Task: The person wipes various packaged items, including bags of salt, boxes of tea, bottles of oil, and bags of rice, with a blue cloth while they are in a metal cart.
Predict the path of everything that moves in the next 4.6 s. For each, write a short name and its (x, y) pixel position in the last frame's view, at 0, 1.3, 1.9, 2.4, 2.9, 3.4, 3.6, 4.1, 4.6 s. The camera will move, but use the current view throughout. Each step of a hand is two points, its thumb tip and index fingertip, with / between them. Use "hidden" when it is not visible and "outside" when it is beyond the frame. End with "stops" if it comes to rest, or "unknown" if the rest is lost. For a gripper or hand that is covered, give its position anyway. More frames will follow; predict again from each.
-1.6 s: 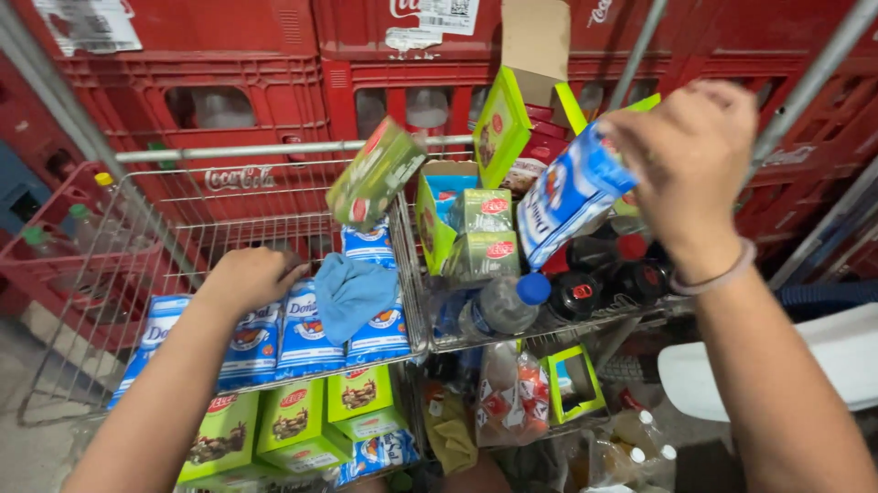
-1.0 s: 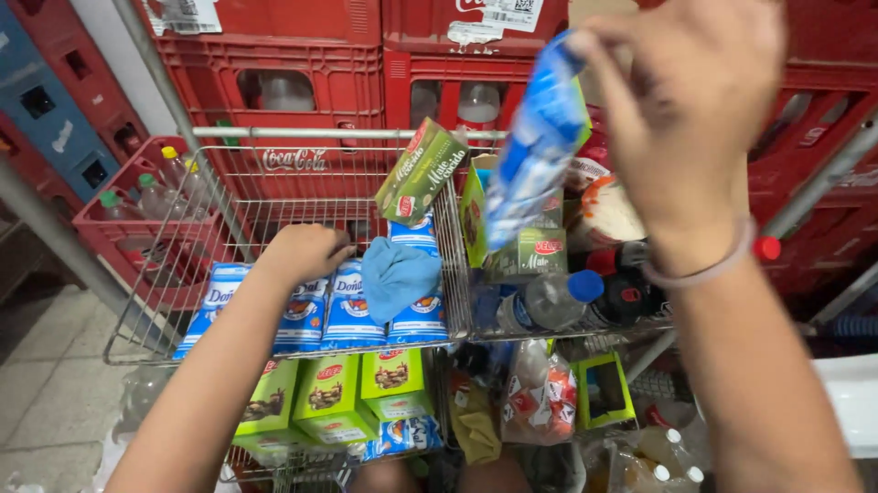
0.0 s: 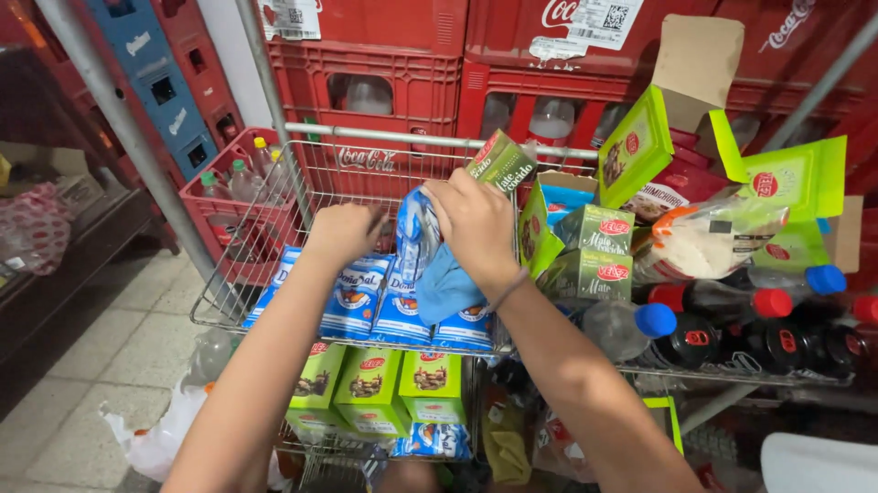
blue and white Doña Sal salt bag: (416, 236) (351, 223) (334, 222) (369, 235) (383, 243) (376, 245) (370, 246) (354, 252) (349, 250)
blue cleaning cloth: (446, 289) (446, 289) (446, 289) (446, 289) (446, 289) (446, 289) (446, 289) (443, 288) (428, 242)
left hand: (386, 224)/(373, 227) (314, 205)/(362, 216) (297, 201)/(334, 210) (339, 208)/(368, 222) (347, 195)/(387, 213) (344, 201)/(388, 215) (336, 202)/(380, 215) (302, 212)/(356, 222) (293, 210)/(350, 221)
right hand: (425, 189)/(428, 188) (399, 218)/(400, 216) (406, 251)/(396, 232) (363, 258)/(389, 225) (373, 263)/(376, 246) (373, 256)/(367, 242) (372, 273)/(374, 256) (421, 283)/(424, 252) (435, 256)/(430, 235)

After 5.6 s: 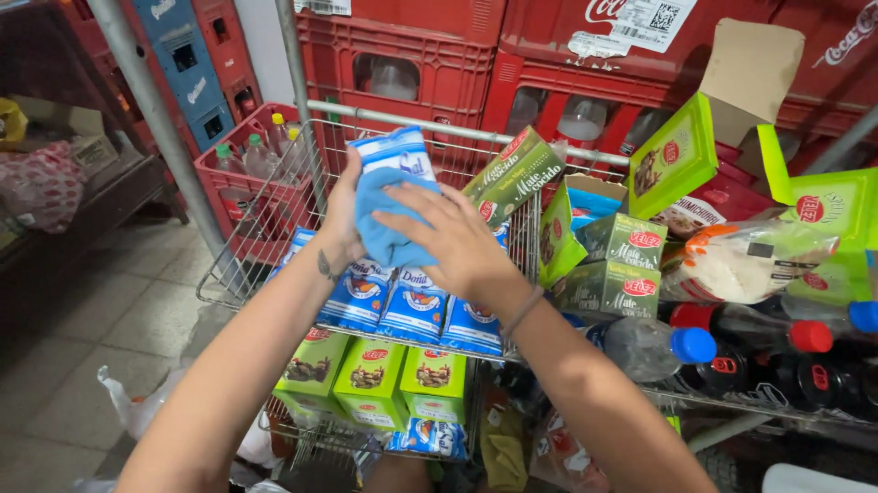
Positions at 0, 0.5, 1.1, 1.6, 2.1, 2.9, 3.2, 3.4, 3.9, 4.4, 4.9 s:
blue and white Doña Sal salt bag: (395, 178) (425, 230) (379, 184) (420, 237) (416, 227) (373, 223) (376, 227) (383, 231) (374, 245) (370, 226) (374, 222)
blue cleaning cloth: (392, 219) (454, 164) (372, 239) (427, 176) (442, 170) (381, 311) (426, 308) (430, 225) (355, 195) (435, 283) (387, 295)
left hand: (350, 151)/(412, 163) (405, 167)/(442, 190) (335, 155)/(382, 160) (411, 177)/(441, 207) (397, 165)/(427, 198) (319, 188)/(367, 199) (320, 187)/(369, 199) (332, 182)/(380, 200) (325, 175)/(375, 193) (303, 191)/(358, 200) (325, 188)/(370, 199)
right hand: (407, 254)/(374, 216) (450, 187)/(455, 144) (389, 268)/(368, 236) (433, 206)/(428, 161) (436, 190)/(449, 152) (399, 324)/(386, 320) (454, 328)/(433, 314) (432, 252)/(433, 211) (373, 223)/(367, 184) (448, 313)/(439, 275) (418, 325)/(374, 293)

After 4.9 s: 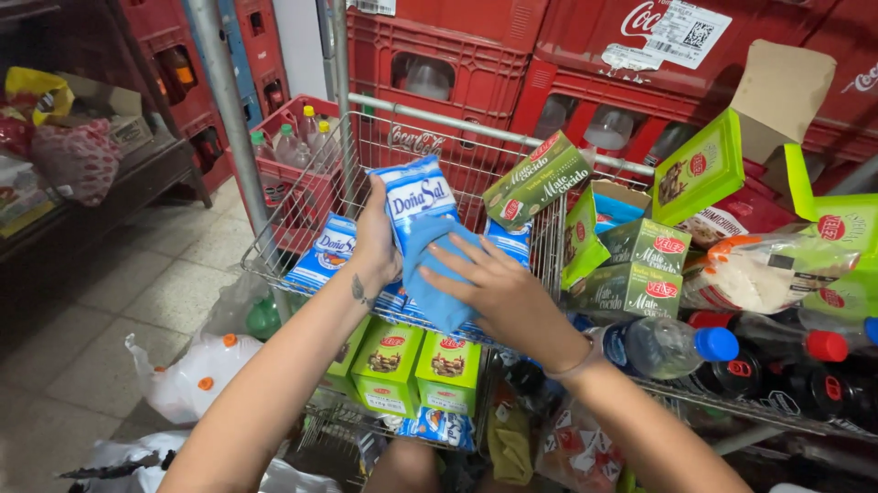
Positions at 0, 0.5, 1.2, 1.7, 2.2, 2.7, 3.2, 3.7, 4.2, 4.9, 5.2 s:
blue and white Doña Sal salt bag: (418, 208) (430, 254) (417, 218) (419, 217) (418, 215) (433, 216) (454, 223) (446, 235) (436, 221) (441, 215) (433, 193)
blue cleaning cloth: (439, 270) (421, 192) (459, 210) (507, 265) (499, 298) (478, 296) (493, 280) (520, 228) (491, 237) (474, 265) (449, 251)
left hand: (377, 172)/(416, 187) (396, 175)/(437, 190) (365, 177)/(408, 187) (366, 174)/(409, 190) (366, 178)/(408, 188) (383, 177)/(425, 192) (430, 192)/(442, 229) (438, 193)/(454, 234) (415, 185)/(435, 209) (423, 175)/(445, 198) (404, 162)/(428, 178)
right hand: (456, 305)/(421, 270) (430, 238)/(407, 177) (454, 227)/(462, 206) (476, 255)/(525, 254) (461, 246)/(461, 238) (430, 260)/(450, 250) (457, 240)/(480, 229) (451, 252)/(458, 237) (435, 274)/(434, 255) (451, 277)/(468, 243) (425, 302)/(421, 233)

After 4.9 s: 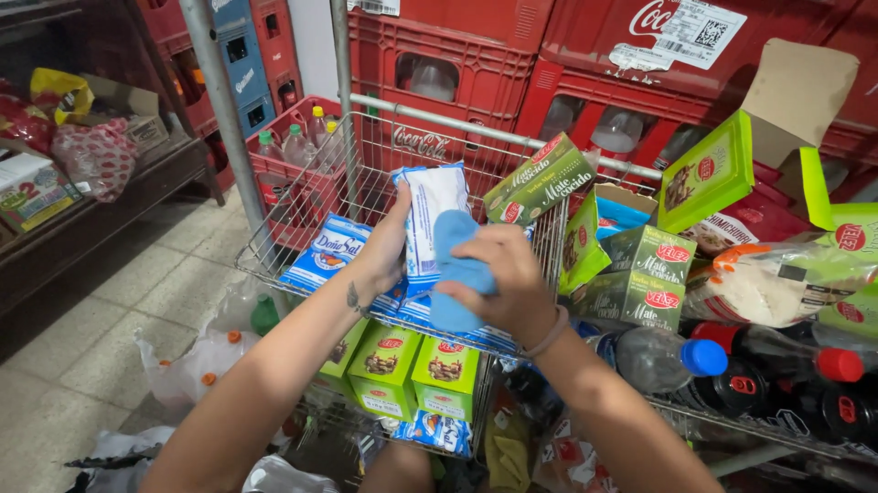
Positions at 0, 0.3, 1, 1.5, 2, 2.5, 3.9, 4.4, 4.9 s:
blue and white Doña Sal salt bag: (432, 219) (424, 196) (440, 256) (434, 234) (458, 213) (443, 271) (415, 223) (447, 256) (432, 270)
blue cleaning cloth: (460, 271) (432, 257) (483, 221) (477, 237) (426, 268) (490, 224) (436, 303) (511, 220) (449, 228)
left hand: (411, 177)/(438, 201) (392, 164)/(421, 181) (446, 200)/(472, 235) (417, 183)/(449, 207) (429, 192)/(444, 224) (459, 211)/(475, 257) (372, 177)/(407, 191) (466, 198)/(477, 252) (433, 214)/(451, 228)
right hand: (435, 283)/(453, 248) (407, 309)/(402, 238) (481, 194)/(498, 163) (477, 236)/(490, 204) (453, 268)/(413, 219) (490, 195)/(504, 181) (451, 300)/(422, 274) (524, 215)/(546, 191) (450, 246)/(432, 202)

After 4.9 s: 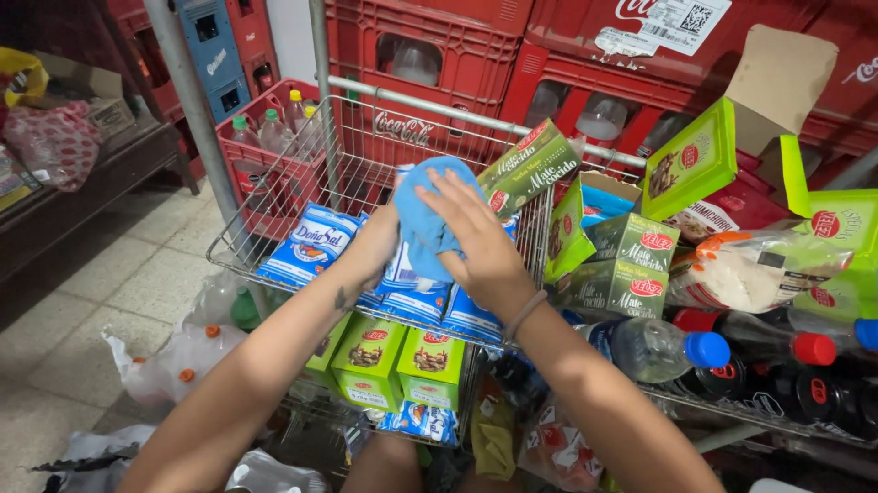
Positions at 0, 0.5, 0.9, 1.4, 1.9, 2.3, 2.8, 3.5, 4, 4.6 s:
blue and white Doña Sal salt bag: (416, 260) (378, 187) (376, 187) (420, 188) (421, 237) (391, 194) (394, 199) (447, 190) (451, 199) (389, 202)
blue cleaning cloth: (432, 216) (441, 242) (436, 227) (422, 236) (455, 224) (442, 238) (452, 262) (463, 276) (482, 269) (459, 294)
left hand: (416, 203)/(434, 217) (323, 154)/(361, 157) (329, 163)/(371, 161) (362, 159)/(445, 187) (418, 169)/(446, 184) (351, 144)/(389, 159) (341, 150)/(383, 159) (418, 171)/(427, 199) (434, 193)/(433, 224) (378, 166)/(389, 185)
right hand: (434, 236)/(414, 189) (457, 241)/(434, 195) (469, 250)/(423, 208) (445, 257)/(399, 219) (456, 211)/(454, 174) (452, 237)/(443, 198) (424, 259)/(449, 205) (441, 219)/(458, 235) (462, 198)/(462, 238) (418, 238)/(427, 262)

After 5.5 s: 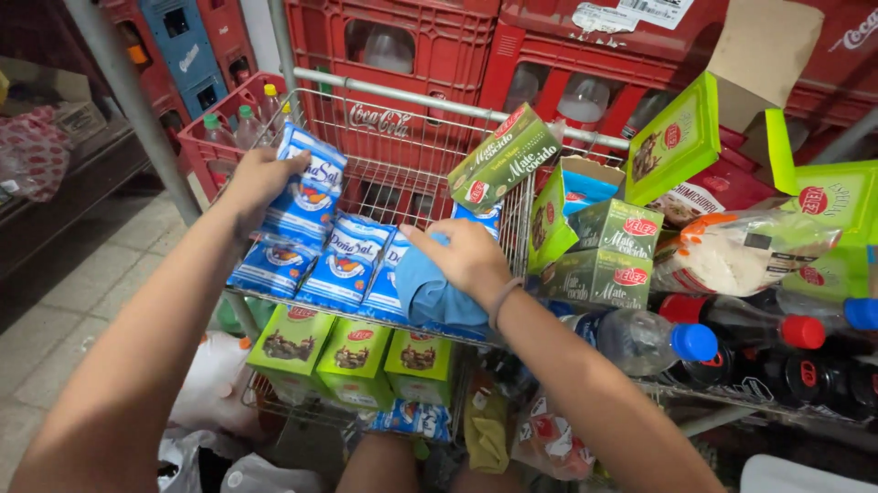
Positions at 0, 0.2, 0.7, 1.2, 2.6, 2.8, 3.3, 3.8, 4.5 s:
blue and white Doña Sal salt bag: (307, 189) (342, 170) (394, 167) (426, 185) (432, 201) stops
blue cleaning cloth: (432, 288) (433, 297) (436, 305) (438, 302) (438, 306) (438, 307) (437, 308) (442, 310) (435, 288)
left hand: (325, 163)/(318, 175) (345, 140)/(346, 155) (392, 135)/(380, 146) (431, 159)/(424, 168) (439, 184)/(422, 182) (439, 184)/(420, 184) (435, 190)/(421, 192) (409, 161)/(403, 149) (359, 210)/(354, 210)
right hand: (403, 230)/(419, 253) (401, 250)/(418, 267) (397, 268)/(416, 272) (397, 267)/(416, 279) (398, 271)/(416, 281) (399, 275)/(419, 283) (399, 276)/(417, 286) (403, 281)/(416, 281) (422, 241)/(427, 243)

